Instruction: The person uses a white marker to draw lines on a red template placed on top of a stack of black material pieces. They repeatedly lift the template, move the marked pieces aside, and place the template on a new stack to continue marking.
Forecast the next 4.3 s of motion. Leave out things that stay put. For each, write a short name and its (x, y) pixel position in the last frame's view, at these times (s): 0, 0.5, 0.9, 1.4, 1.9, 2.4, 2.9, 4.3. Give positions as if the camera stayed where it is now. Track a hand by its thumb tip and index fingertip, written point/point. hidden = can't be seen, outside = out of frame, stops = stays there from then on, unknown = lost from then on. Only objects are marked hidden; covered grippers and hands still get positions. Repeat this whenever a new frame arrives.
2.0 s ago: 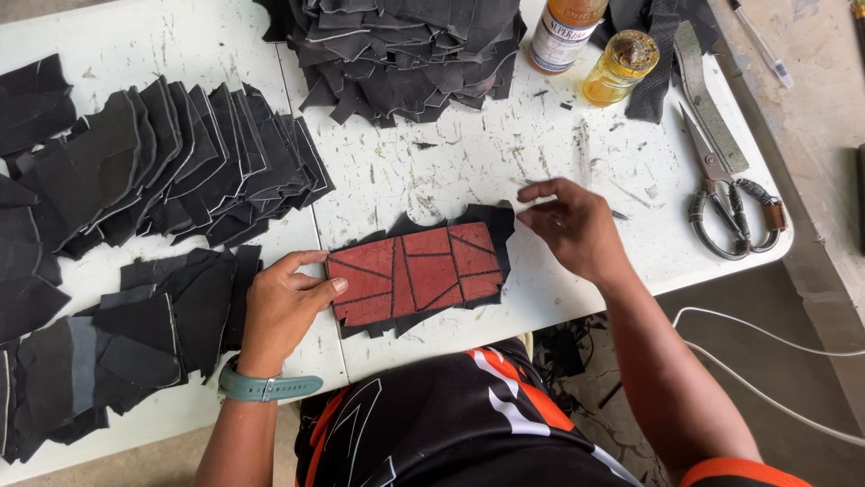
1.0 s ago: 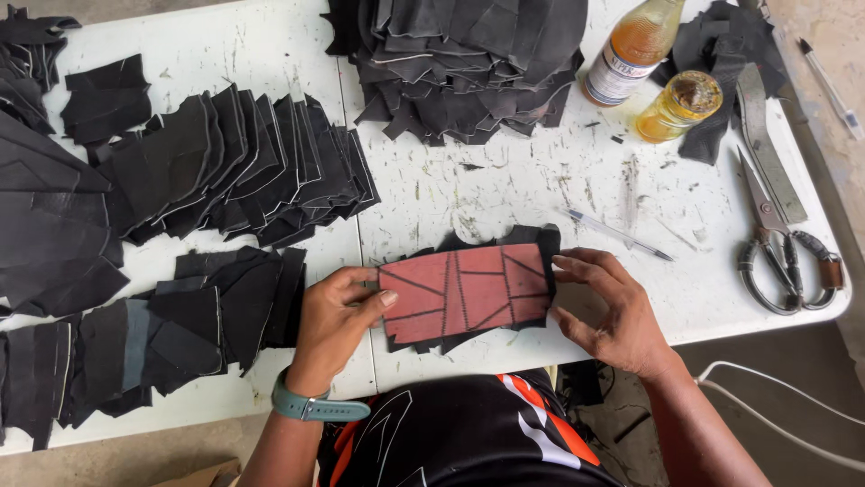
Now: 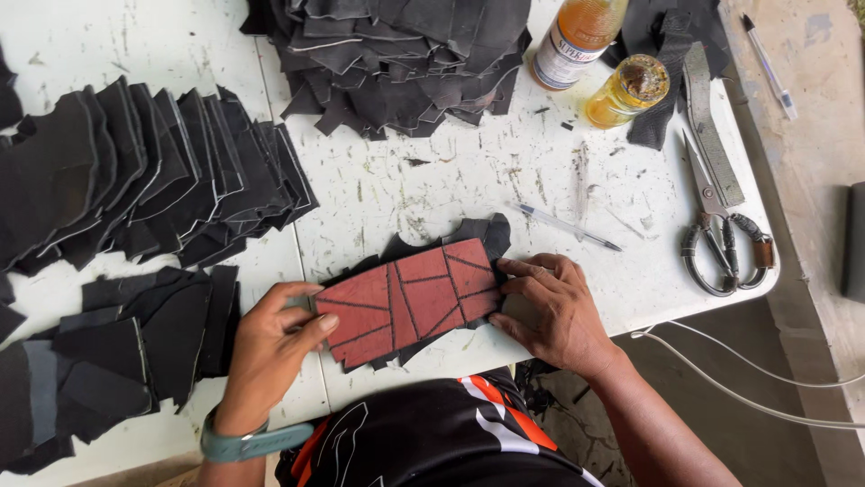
red template with black lines: (408, 302) (421, 299) (415, 292) (415, 292) (434, 297) (436, 294) (426, 296) (425, 292)
left hand: (334, 319)/(321, 290) (353, 308)/(339, 282) (344, 307)/(329, 282) (347, 306)/(327, 280) (361, 311)/(319, 251) (381, 329)/(347, 282) (377, 328)/(341, 275) (388, 330)/(364, 300)
right hand: (498, 321)/(506, 293) (507, 322)/(526, 244) (504, 311)/(525, 248) (497, 319)/(505, 259) (489, 318)/(476, 281) (494, 316)/(481, 270) (585, 309)/(618, 238) (496, 294)/(518, 270)

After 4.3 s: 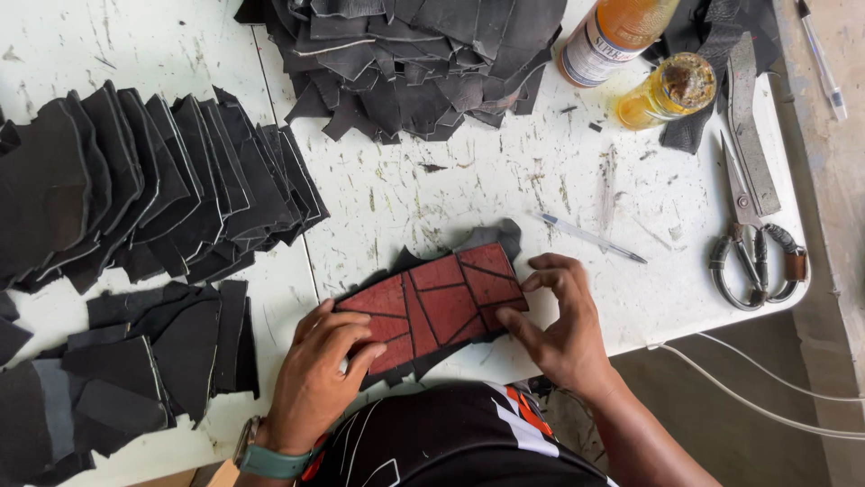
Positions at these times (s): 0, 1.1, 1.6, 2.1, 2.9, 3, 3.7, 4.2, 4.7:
red template with black lines: (430, 306) (542, 437) (624, 241) stops
black leather patchwork panel: (432, 306) (432, 306) (432, 306) (430, 358) (420, 370) (418, 369) (419, 375) (419, 375) (427, 371)
left hand: (390, 350)/(364, 319) (335, 339)/(366, 277) (402, 335)/(376, 271) (440, 348)/(437, 292) (436, 347)/(436, 307) (441, 345)/(439, 316) (444, 342)/(441, 333) (443, 351)/(442, 331) (441, 363)/(439, 315)
right hand: (508, 314)/(532, 289) (556, 360)/(587, 339) (591, 274)/(612, 230) (485, 342)/(465, 277) (463, 350)/(459, 307) (464, 347)/(459, 319) (460, 344)/(454, 331) (464, 364)/(453, 322) (455, 355)/(452, 326)

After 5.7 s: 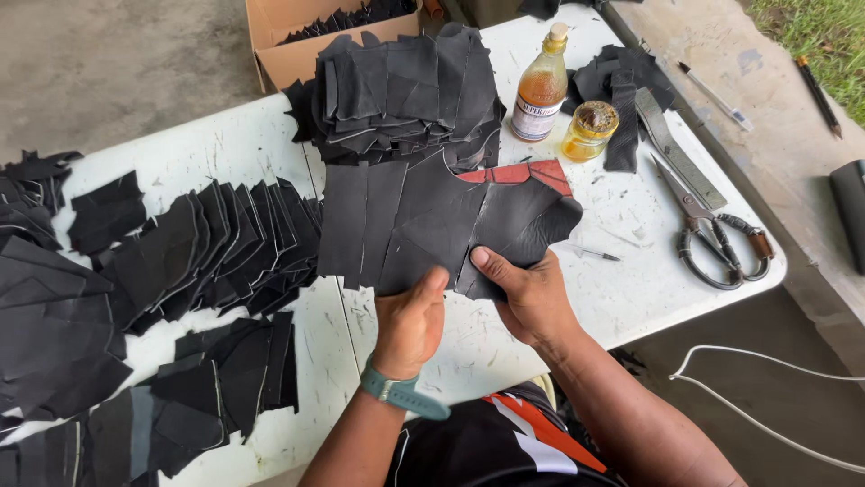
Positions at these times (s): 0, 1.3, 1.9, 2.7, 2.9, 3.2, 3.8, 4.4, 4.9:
black leather patchwork panel: (439, 223) (435, 199) (430, 201) (426, 201) (442, 203) (436, 204) (426, 205) (436, 208) (432, 215)
left hand: (437, 272)/(429, 236) (454, 216)/(433, 195) (450, 220)/(429, 197) (449, 218)/(426, 198) (452, 233)/(441, 209) (450, 233)/(437, 212) (440, 231)/(429, 213) (448, 259)/(439, 242) (447, 265)/(435, 239)
right hand: (479, 254)/(478, 232) (485, 208)/(491, 185) (482, 212)/(488, 190) (469, 214)/(478, 201) (481, 229)/(485, 195) (470, 232)/(480, 191) (464, 239)/(467, 209) (473, 252)/(481, 198) (478, 271)/(468, 231)

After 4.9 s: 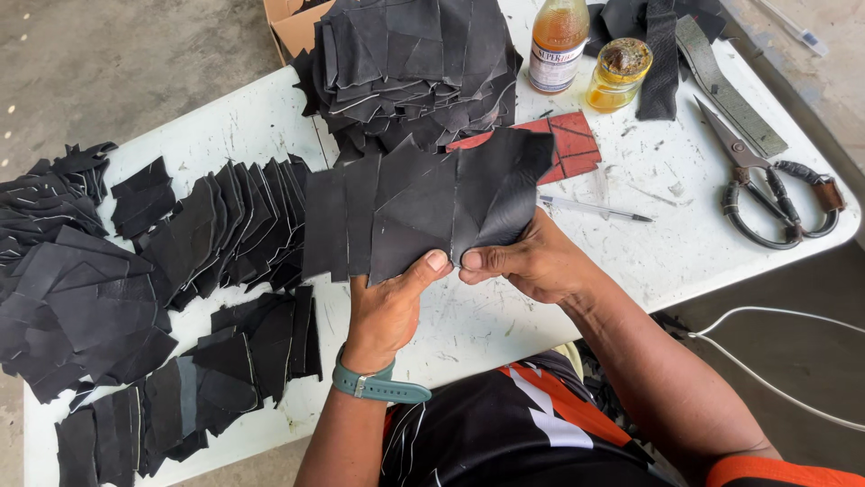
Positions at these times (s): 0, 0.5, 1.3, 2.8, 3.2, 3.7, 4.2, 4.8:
black leather patchwork panel: (422, 206) (429, 209) (438, 267) (465, 278) (468, 277) (464, 266) stops
left hand: (437, 255)/(426, 229) (442, 253)/(437, 249) outside/(460, 486) (446, 294)/(436, 251) (448, 294)/(436, 247) (456, 301)/(437, 246) stops
right hand: (471, 260)/(462, 219) (461, 259)/(461, 256) (463, 306)/(464, 257) (462, 243)/(461, 245) (463, 253)/(460, 228) (453, 320)/(450, 272) (452, 289)/(454, 248) (465, 310)/(453, 272)

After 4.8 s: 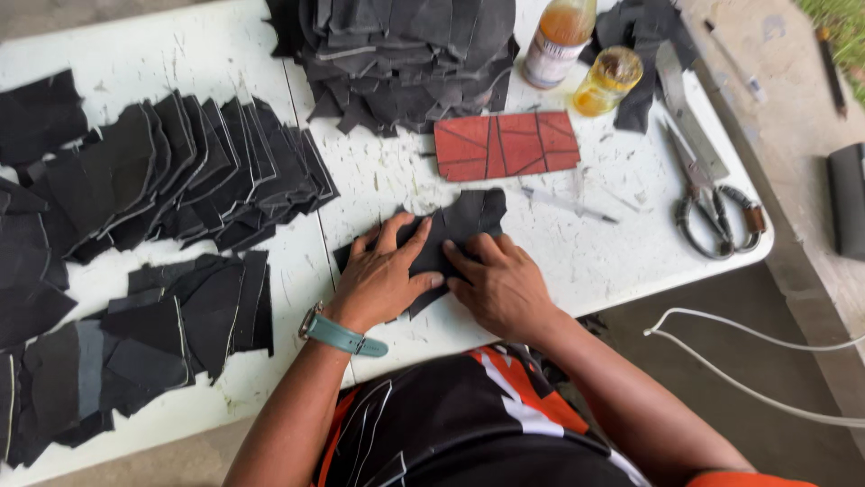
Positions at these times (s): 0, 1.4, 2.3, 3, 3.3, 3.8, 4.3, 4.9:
red template with black lines: (506, 145) (506, 145) (528, 152) (504, 166) (491, 171) (467, 165) (424, 269) (422, 275)
black leather patchwork panel: (435, 246) (436, 251) (440, 267) stops
clear white marking pen: (568, 204) (568, 204) (570, 220) (512, 314) (500, 329) (504, 334) (527, 333) (500, 229)
left hand: (440, 281)/(426, 223) (437, 289)/(430, 237) (470, 158)/(445, 150) (489, 168)/(452, 132) (470, 180)/(426, 127) (412, 192)/(395, 155) (378, 276)/(376, 246) (378, 285)/(361, 248)
right hand: (456, 290)/(448, 252) (495, 296)/(482, 275) (601, 222)/(597, 217) (528, 298)/(505, 272) (522, 313)/(505, 280) (523, 318)/(497, 278) (551, 311)/(520, 277) (500, 267)/(513, 205)

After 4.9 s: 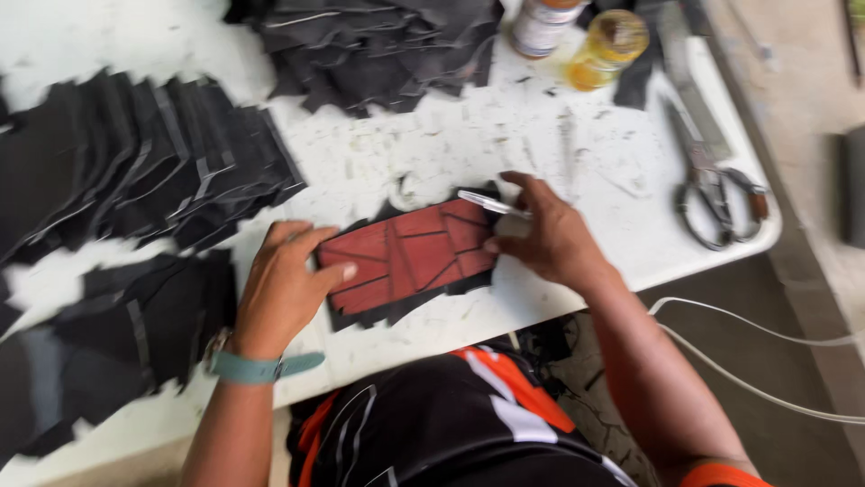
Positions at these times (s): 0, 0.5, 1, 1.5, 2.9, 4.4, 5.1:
red template with black lines: (406, 254) (419, 253) (417, 253) (420, 252) (417, 246) (381, 245) (398, 242)
clear white marking pen: (493, 204) (513, 198) (512, 196) (520, 193) (516, 303) (347, 153) (481, 140)
left hand: (354, 269)/(335, 226) (349, 278)/(327, 230) (346, 279)/(331, 241) (316, 254)/(331, 241) (423, 282)/(419, 239) (492, 300)/(470, 232) (479, 281)/(460, 224)
right hand: (491, 249)/(510, 177) (498, 248)/(514, 181) (493, 250)/(511, 182) (503, 243)/(518, 179) (526, 306)/(503, 270) (338, 206)/(337, 197) (456, 183)/(457, 178)

